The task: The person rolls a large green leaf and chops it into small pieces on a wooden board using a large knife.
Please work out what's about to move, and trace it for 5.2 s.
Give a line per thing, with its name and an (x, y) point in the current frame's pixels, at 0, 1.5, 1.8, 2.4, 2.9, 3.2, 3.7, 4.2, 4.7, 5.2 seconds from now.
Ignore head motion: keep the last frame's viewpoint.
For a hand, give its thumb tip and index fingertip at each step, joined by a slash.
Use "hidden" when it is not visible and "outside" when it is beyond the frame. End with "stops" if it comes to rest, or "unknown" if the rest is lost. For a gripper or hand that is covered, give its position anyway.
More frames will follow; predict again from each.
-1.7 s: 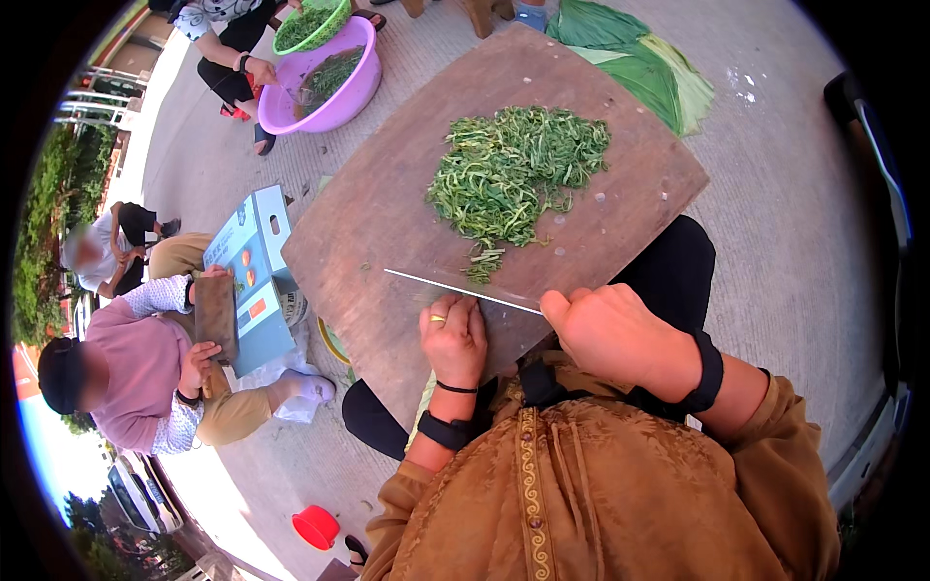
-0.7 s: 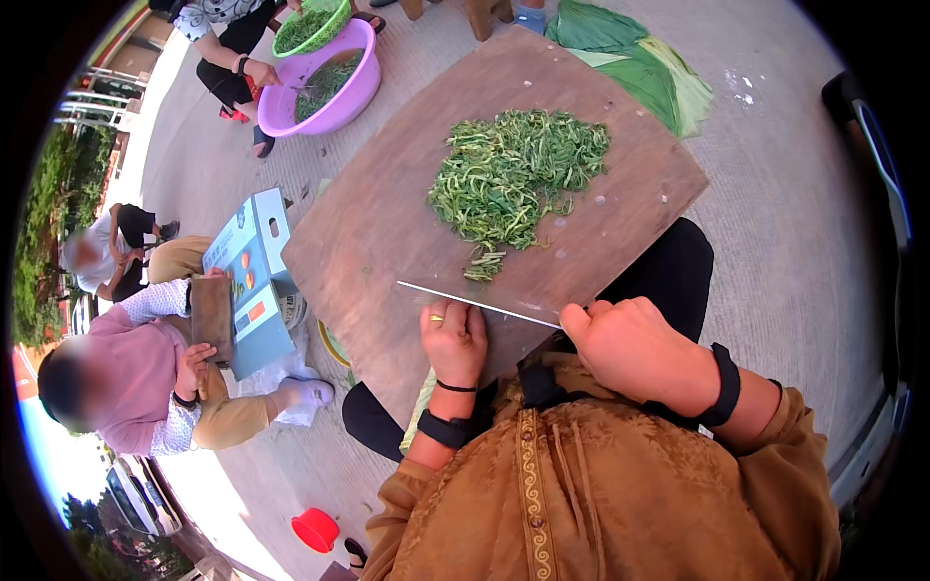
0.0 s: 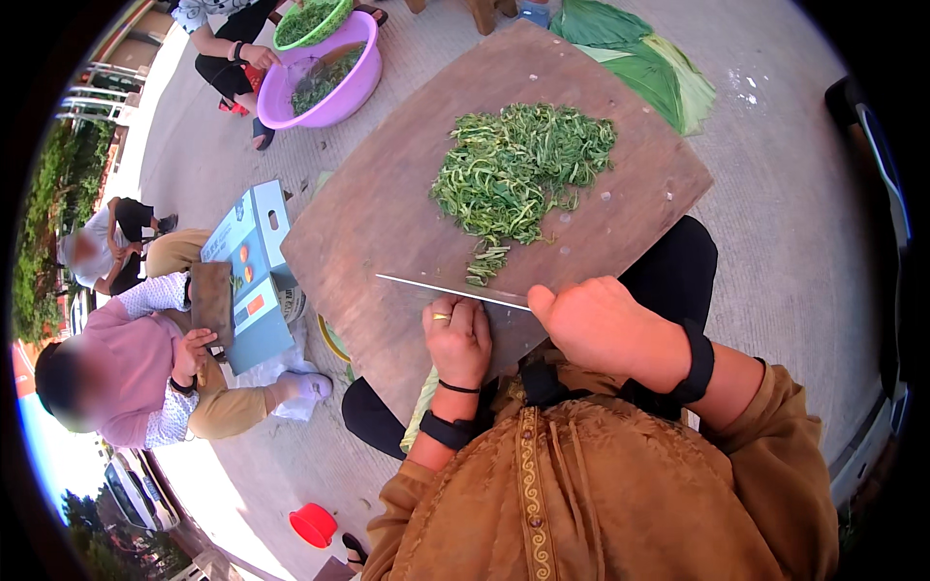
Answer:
large kitchen cleaver: (461, 292) (495, 303) (500, 308) (470, 299) (482, 314) (453, 300) (489, 304) (455, 299) (451, 291) (452, 269)
left hand: (492, 323)/(492, 313) (491, 318)/(490, 313) (492, 323)/(493, 316) (490, 324)/(491, 313) (494, 329)/(495, 311) (494, 325)/(493, 315) (490, 320)/(489, 310) (498, 318)/(495, 301) (500, 307)/(497, 303) (502, 293)/(500, 289)
right hand: (585, 346)/(582, 335) (614, 356)/(618, 345) (621, 365)/(622, 350) (596, 349)/(596, 336) (602, 366)/(603, 350) (571, 348)/(572, 337) (611, 359)/(615, 347) (586, 360)/(578, 341) (572, 340)/(569, 326) (565, 323)/(567, 309)

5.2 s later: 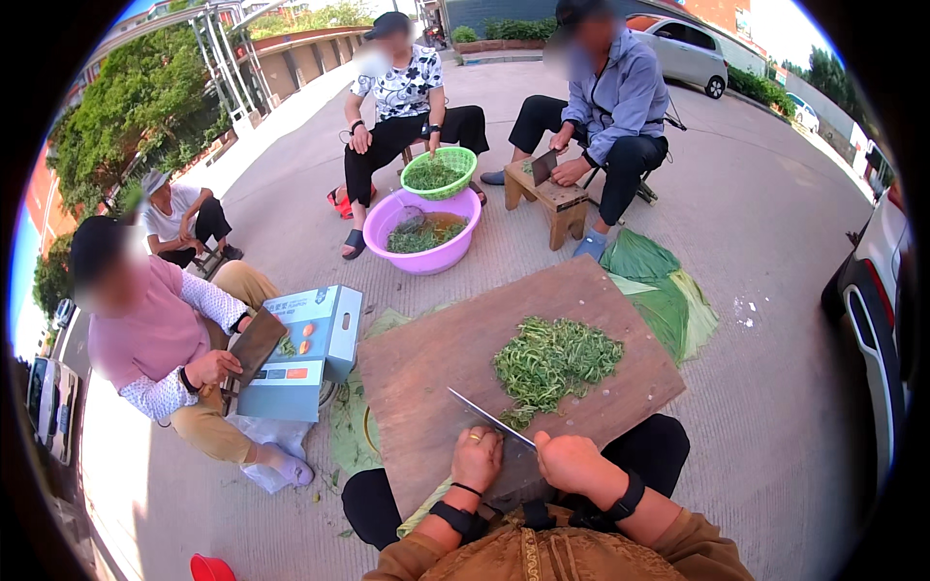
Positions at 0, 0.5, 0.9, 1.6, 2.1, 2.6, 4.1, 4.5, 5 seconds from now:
large kitchen cleaver: (496, 418) (495, 422) (497, 423) (524, 380) (519, 428) (532, 401) (512, 438) (516, 417) (534, 446)
rolled green leaf: (434, 500) (439, 498) (438, 501) (430, 507) (431, 507) (430, 507) (453, 491) stops
right hand: (562, 476)/(566, 468) (558, 478)/(565, 472) (553, 483)/(566, 472) (585, 438)/(593, 432) (584, 477)/(595, 467) (593, 452)/(602, 442) (586, 496)/(589, 485) (581, 475)/(587, 469) (610, 502)/(613, 492)

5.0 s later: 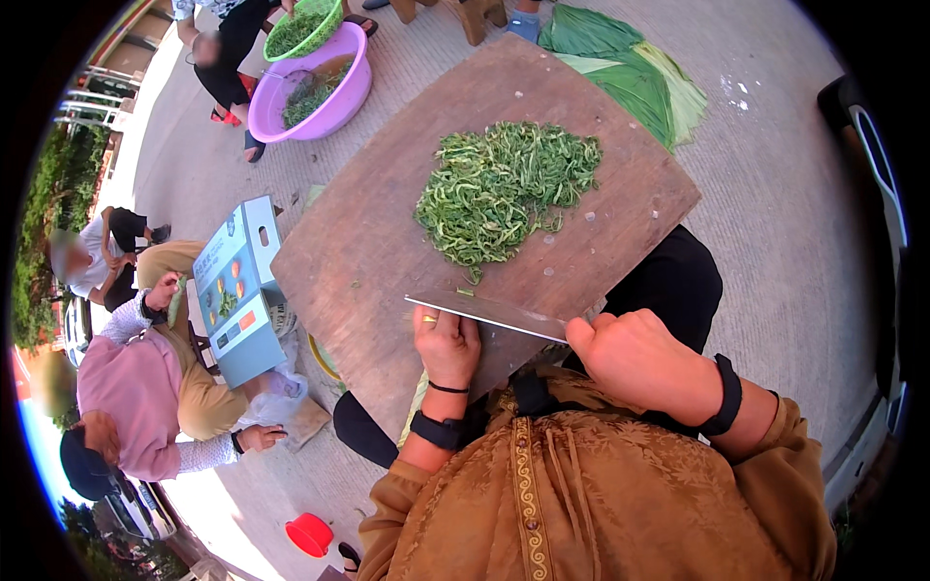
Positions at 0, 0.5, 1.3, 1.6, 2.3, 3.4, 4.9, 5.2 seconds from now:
large kitchen cleaver: (493, 314) (443, 304) (493, 315) (446, 305) (479, 315) (468, 311) (459, 311) (433, 307)
rolled green leaf: (420, 391) (421, 392) (421, 392) (423, 391) (421, 388) (417, 398) (420, 402) (411, 409)
right hand: (616, 371)/(617, 359) (563, 358)/(561, 343) (613, 375)/(616, 362) (567, 360)/(563, 347) (599, 362)/(602, 351) (588, 356)/(595, 348) (587, 356)/(580, 343) (550, 343)/(553, 335)

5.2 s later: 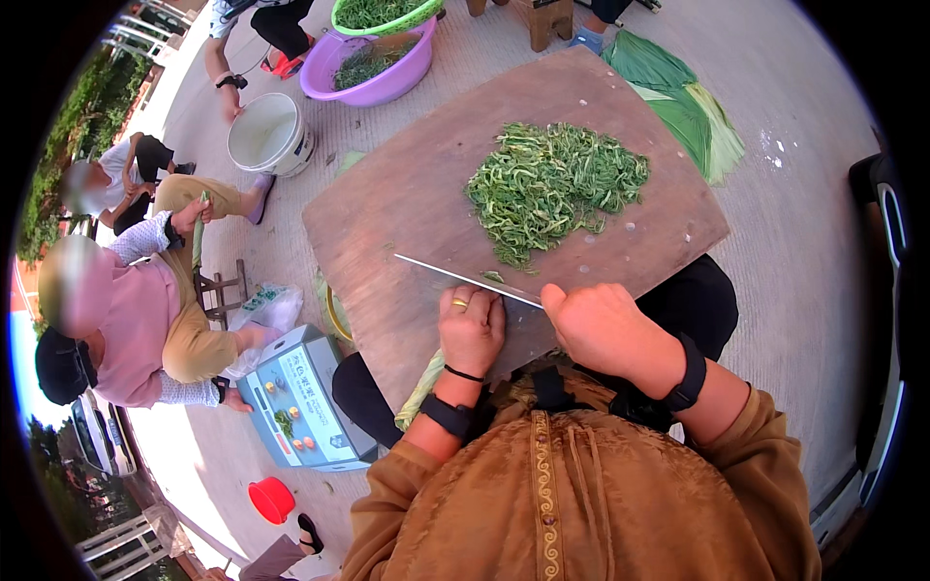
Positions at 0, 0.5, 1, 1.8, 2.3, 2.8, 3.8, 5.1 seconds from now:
large kitchen cleaver: (475, 280) (513, 291) (471, 292) (472, 288) (486, 291) (491, 295) (493, 288) (522, 293)
rolled green leaf: (426, 382) (428, 384) (434, 387) (453, 359) (456, 358) (449, 367) (430, 383) (432, 367)
left hand: (511, 313)/(512, 304) (515, 309)/(517, 306) (511, 302)/(510, 298) (521, 277)/(518, 276) (524, 280)/(523, 280) (519, 288)/(518, 283) (514, 308)/(518, 298) (505, 303)/(506, 302)
right hand: (581, 337)/(587, 329) (622, 347)/(627, 342) (576, 326)/(574, 308) (546, 297)/(542, 279) (538, 302)/(533, 284) (547, 307)/(543, 287) (589, 342)/(595, 332) (622, 348)/(630, 344)

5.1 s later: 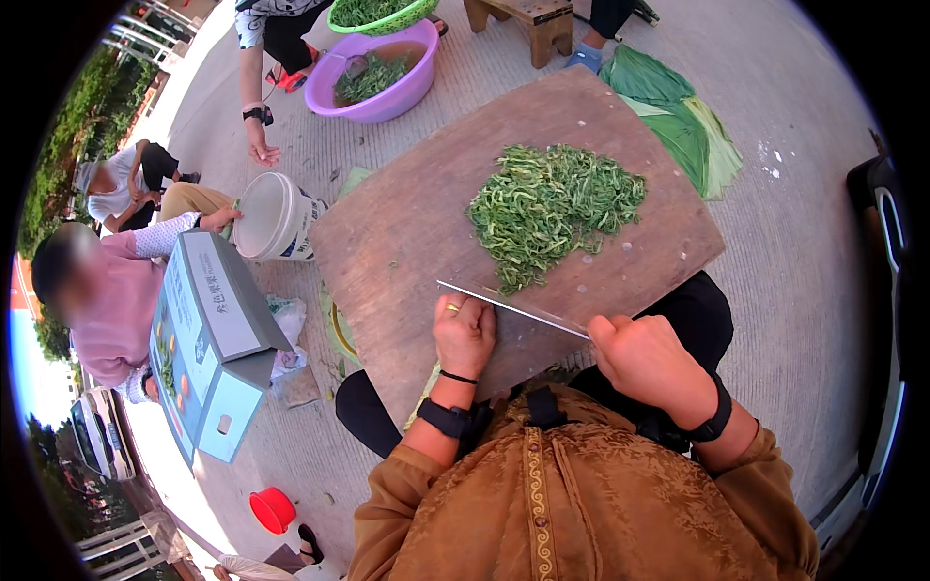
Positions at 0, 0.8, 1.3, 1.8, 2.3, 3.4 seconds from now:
large kitchen cleaver: (520, 309) (468, 295) (503, 299) (517, 312) (487, 278) (488, 291)
right hand: (622, 364)/(630, 359) (571, 352)/(571, 344) (609, 354)/(616, 348) (622, 369)/(623, 358) (581, 342)/(589, 333) (579, 348)/(587, 338)

